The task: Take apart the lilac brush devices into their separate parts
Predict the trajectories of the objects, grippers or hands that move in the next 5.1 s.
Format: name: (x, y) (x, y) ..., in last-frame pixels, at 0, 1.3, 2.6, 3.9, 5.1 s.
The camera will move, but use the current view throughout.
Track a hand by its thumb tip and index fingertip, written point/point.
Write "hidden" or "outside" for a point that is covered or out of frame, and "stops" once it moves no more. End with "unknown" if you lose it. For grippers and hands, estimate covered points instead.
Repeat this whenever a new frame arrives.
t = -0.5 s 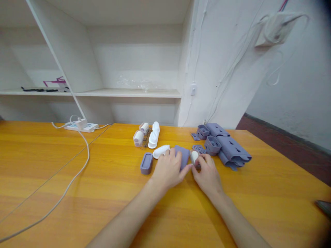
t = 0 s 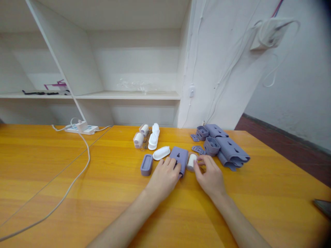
lilac brush housing: (179, 160) (171, 158) (179, 142) (177, 135) (175, 131)
white roller in clear holder: (192, 162) (191, 162) (192, 161) (180, 152) (175, 149)
white oval tray: (161, 153) (161, 153) (161, 153) (161, 153) (178, 158)
small lilac slotted plate: (198, 149) hidden hidden hidden (182, 166)
left hand: (180, 174)/(180, 168) (176, 172)/(180, 164) (180, 154)/(181, 150) (175, 141)/(176, 141) (178, 164)/(179, 164)
right hand: (196, 162)/(197, 162) (195, 146)/(190, 141) (190, 167)/(191, 160) (187, 156)/(179, 153) (186, 156)/(176, 149)

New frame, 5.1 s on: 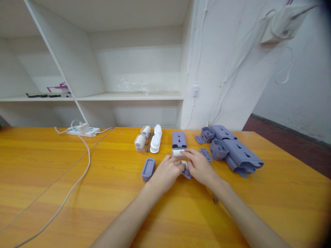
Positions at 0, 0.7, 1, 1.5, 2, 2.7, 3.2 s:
white roller in clear holder: (178, 153) (178, 145) stops
white oval tray: (183, 164) (184, 156) (184, 153) (181, 153) (178, 153) stops
small lilac slotted plate: (186, 173) (188, 163) (187, 158) (185, 158) (183, 162) (180, 161) (180, 161)
long metal coil spring: (215, 198) (218, 204) (219, 207) (202, 163) (199, 155) (178, 146) (176, 145)
left hand: (182, 170)/(183, 170) (184, 161)/(187, 157) (181, 157)/(185, 153) (179, 160)/(180, 158) (180, 166)/(178, 166) (184, 178)/(183, 175) (155, 169)/(154, 157)
right hand: (191, 160)/(180, 153) (205, 169)/(207, 168) (209, 176)/(210, 173) (206, 177)/(203, 165) (204, 166)/(202, 153) (186, 147)/(180, 143) (187, 152)/(182, 147)

